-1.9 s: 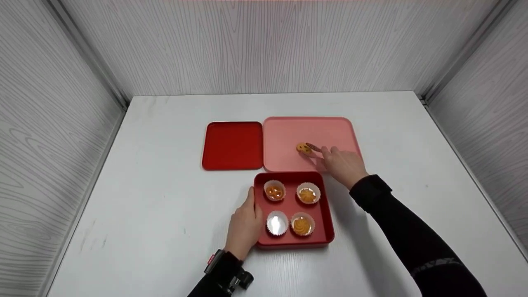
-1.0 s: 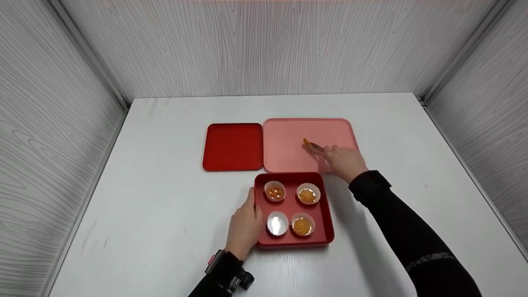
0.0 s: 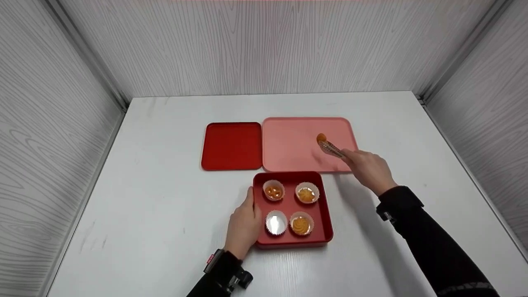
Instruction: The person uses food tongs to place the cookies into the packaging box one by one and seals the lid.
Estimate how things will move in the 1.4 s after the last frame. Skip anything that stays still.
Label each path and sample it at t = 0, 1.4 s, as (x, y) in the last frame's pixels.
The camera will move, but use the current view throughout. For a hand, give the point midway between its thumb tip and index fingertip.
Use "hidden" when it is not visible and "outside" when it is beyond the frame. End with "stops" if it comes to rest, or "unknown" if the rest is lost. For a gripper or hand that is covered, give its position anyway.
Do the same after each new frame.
metal food tongs: (342, 156) (318, 193)
pretzel-shaped cookie: (322, 139) (291, 179)
right hand: (338, 154) (317, 191)

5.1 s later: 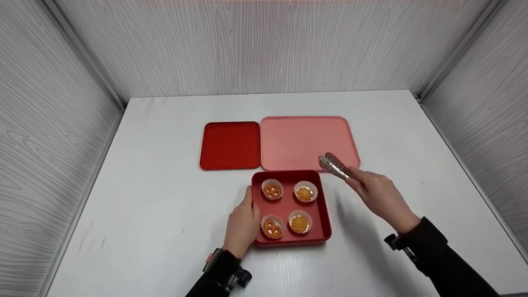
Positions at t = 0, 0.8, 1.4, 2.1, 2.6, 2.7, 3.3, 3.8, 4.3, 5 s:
metal food tongs: (346, 174) (367, 171) (377, 172) (374, 172) stops
left hand: (250, 190) (251, 191) (251, 190) (250, 190) (251, 191) (251, 190) (250, 190) (251, 189) (248, 182) (224, 173)
right hand: (342, 171) (363, 166) (376, 165) (374, 166) (371, 166) (371, 166) (368, 161) (366, 159) (363, 159) (360, 161)

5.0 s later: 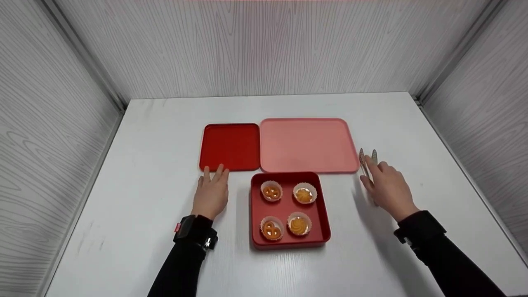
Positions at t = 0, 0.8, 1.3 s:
red square box lid: (230, 147) (223, 160) (219, 160)
left hand: (224, 175) (213, 182) (205, 175)

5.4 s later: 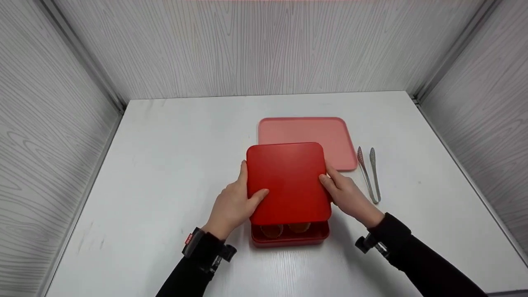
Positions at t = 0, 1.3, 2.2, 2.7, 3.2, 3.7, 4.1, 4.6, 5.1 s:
red square box lid: (288, 183) (288, 200) (289, 207) stops
left hand: (253, 172) (254, 187) (255, 194) (258, 196) (258, 193) (257, 192) (258, 193) (251, 190) (269, 192)
right hand: (315, 165) (312, 179) (314, 186) (314, 188) (314, 187) (314, 186) (314, 188) (318, 181) (300, 198)

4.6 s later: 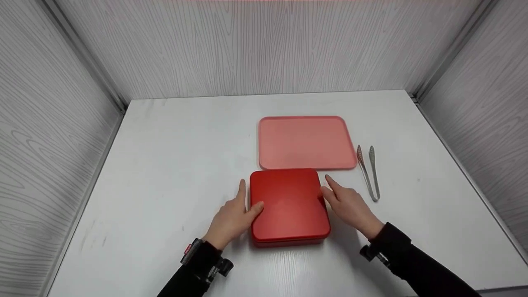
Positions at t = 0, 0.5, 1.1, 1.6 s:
left hand: (251, 188) (269, 190) stops
right hand: (318, 178) (300, 195) stops

